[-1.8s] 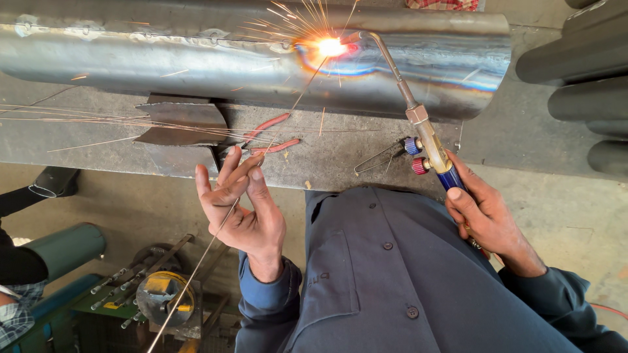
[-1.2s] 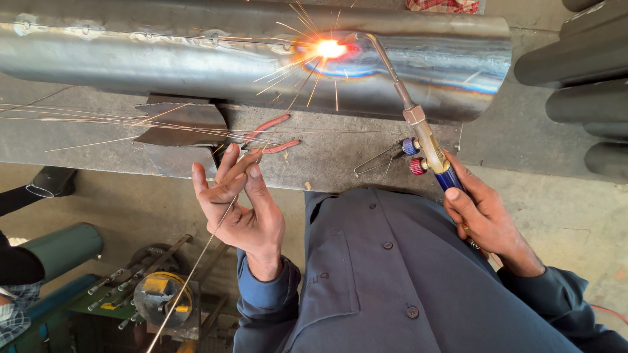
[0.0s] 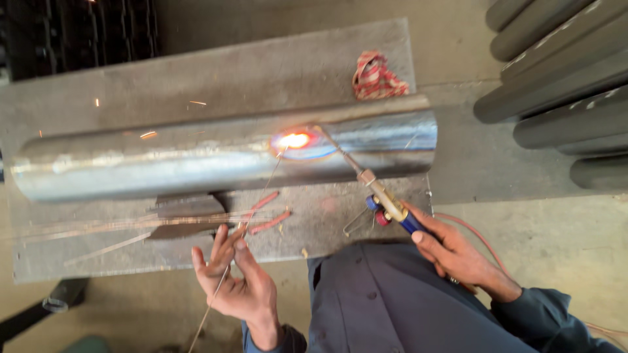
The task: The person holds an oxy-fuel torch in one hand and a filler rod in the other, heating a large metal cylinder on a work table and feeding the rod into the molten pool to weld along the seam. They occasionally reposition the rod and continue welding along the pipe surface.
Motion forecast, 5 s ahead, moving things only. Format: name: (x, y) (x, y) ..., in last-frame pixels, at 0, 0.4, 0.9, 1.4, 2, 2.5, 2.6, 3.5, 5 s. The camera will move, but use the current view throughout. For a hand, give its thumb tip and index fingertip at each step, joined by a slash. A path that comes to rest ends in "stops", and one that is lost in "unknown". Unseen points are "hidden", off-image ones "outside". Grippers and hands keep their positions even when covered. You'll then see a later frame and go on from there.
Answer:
oxy-fuel torch with blue handle: (385, 199) (381, 196) (381, 195) (396, 195) (397, 193) (397, 194) (397, 194) (393, 193) (389, 193)
long thin filler rod: (232, 260) (234, 253) (236, 244) (231, 271) (230, 283) (231, 281) (232, 281) (228, 280) (225, 279)
left hand: (237, 241)/(228, 249) (238, 238)/(230, 248) (241, 238)/(232, 247) (241, 250)/(233, 252) (237, 261)/(228, 277) (236, 262)/(228, 282) (238, 262)/(230, 279) (236, 254)/(226, 266) (236, 248)/(227, 260)

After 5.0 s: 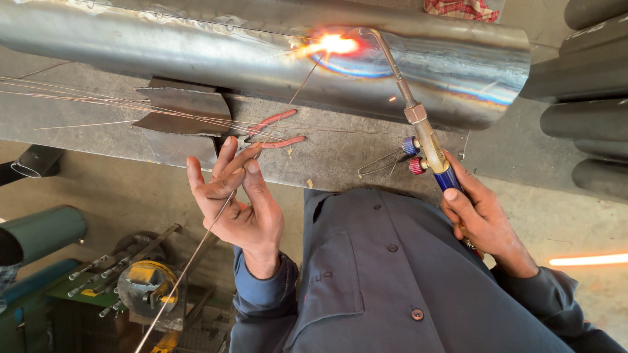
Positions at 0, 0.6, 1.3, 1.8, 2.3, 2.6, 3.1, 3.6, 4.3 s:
long thin filler rod: (234, 193) (230, 194) (229, 191) (227, 191) (222, 195) (224, 195) (226, 196) (224, 194) (220, 193)
left hand: (250, 161)/(239, 172) (250, 158)/(238, 168) (250, 155)/(238, 164) (247, 155)/(236, 164) (238, 164)/(225, 178) (241, 162)/(227, 177) (248, 158)/(232, 168) (246, 157)/(231, 167) (245, 153)/(230, 163)

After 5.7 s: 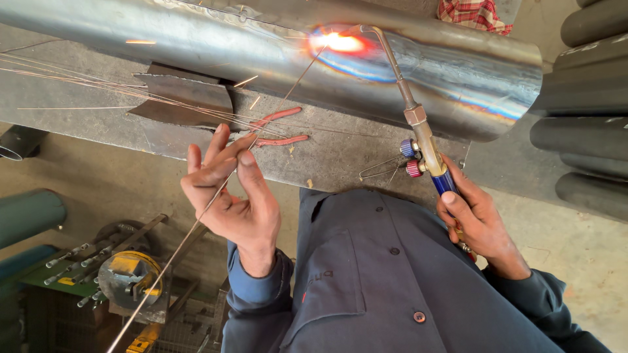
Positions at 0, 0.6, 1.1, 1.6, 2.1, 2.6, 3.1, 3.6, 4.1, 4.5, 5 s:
oxy-fuel torch with blue handle: (427, 144) (432, 147) (428, 144) (428, 144) (426, 145) (434, 165) (433, 159) (391, 145) (410, 138) (395, 138) (437, 169)
long thin filler rod: (220, 190) (223, 192) (224, 192) (225, 192) (225, 192) (228, 216) (241, 216) (192, 190) (216, 185) (199, 186) (295, 220)
left hand: (245, 151)/(230, 161) (246, 155)/(232, 170) (248, 151)/(235, 162) (252, 152)/(236, 161) (253, 151)/(240, 163) (255, 168)/(244, 181) (266, 179)/(252, 189) (234, 167)/(222, 180) (237, 145)/(225, 157) (225, 143)/(216, 154) (318, 174)/(311, 182)
right hand: (445, 195)/(439, 157) (450, 198)/(445, 159) (445, 195)/(441, 157) (447, 196)/(442, 158) (444, 195)/(440, 157) (452, 216)/(445, 177) (453, 211)/(448, 173) (425, 202)/(422, 166) (423, 185)/(419, 150) (410, 185)/(408, 150) (457, 201)/(451, 169)

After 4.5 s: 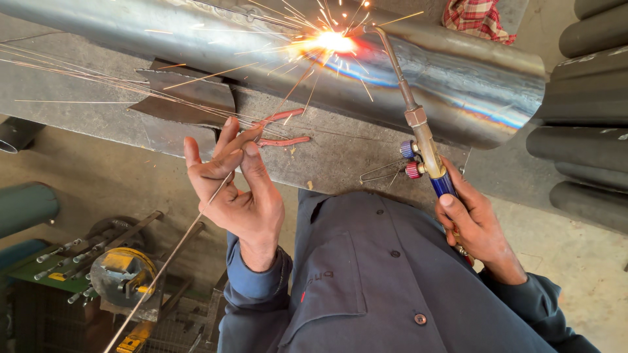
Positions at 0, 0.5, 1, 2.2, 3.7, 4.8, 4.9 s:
oxy-fuel torch with blue handle: (426, 145) (465, 180) (449, 143) (448, 171) (362, 220) (445, 176) (443, 175)
long thin filler rod: (218, 190) (318, 231) (247, 205) (405, 215) (293, 214) (295, 219) (287, 222)
left hand: (249, 142)/(238, 154) (345, 181)/(337, 189) (278, 171)/(287, 155) (441, 213)/(449, 199) (326, 202)/(354, 204) (416, 184)/(431, 181) (414, 183)/(429, 181)
right hand: (442, 197)/(439, 159) (487, 216)/(480, 180) (459, 201)/(454, 149) (463, 238)/(457, 181) (360, 291)/(377, 236) (450, 241)/(448, 188) (450, 240)/(447, 186)

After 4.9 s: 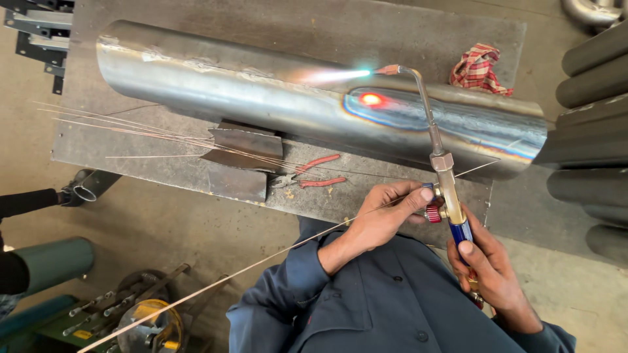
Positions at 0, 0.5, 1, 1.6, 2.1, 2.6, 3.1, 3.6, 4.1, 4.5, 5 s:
oxy-fuel torch with blue handle: (448, 191) (447, 187) (460, 189) (449, 189) (468, 198) (470, 194) (457, 193) (446, 190) stops
long thin filler rod: (324, 233) (328, 219) (293, 231) (271, 192) (305, 224) (355, 233) (305, 214) (267, 197) (277, 193) stops
left hand: (424, 193)/(437, 195) (417, 191)/(431, 191) (388, 212)/(402, 209) (272, 187)/(272, 186) (386, 190)/(399, 174) (443, 199)/(454, 192) (337, 206)/(351, 192) (293, 170)/(278, 172) (296, 172)/(283, 181) stops
right hand: (462, 244)/(454, 202) (463, 241)/(458, 203) (474, 243)/(469, 205) (467, 238)/(462, 203) (481, 251)/(474, 210) (484, 250)/(476, 208) (472, 244)/(469, 207) (460, 240)/(457, 204) stops

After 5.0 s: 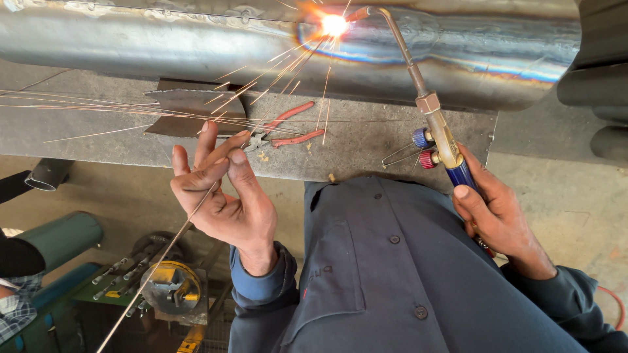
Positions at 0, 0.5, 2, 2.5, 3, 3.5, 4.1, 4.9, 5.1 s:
long thin filler rod: (213, 185) (213, 186) (207, 185) (206, 183) (205, 183) (197, 189) stops
left hand: (237, 150)/(221, 165) (237, 148)/(220, 165) (234, 142)/(221, 157) (235, 140)/(219, 154) (233, 140)/(217, 153) (226, 144)/(211, 157) (221, 155)/(207, 172) (226, 148)/(213, 163) (225, 146)/(211, 162)

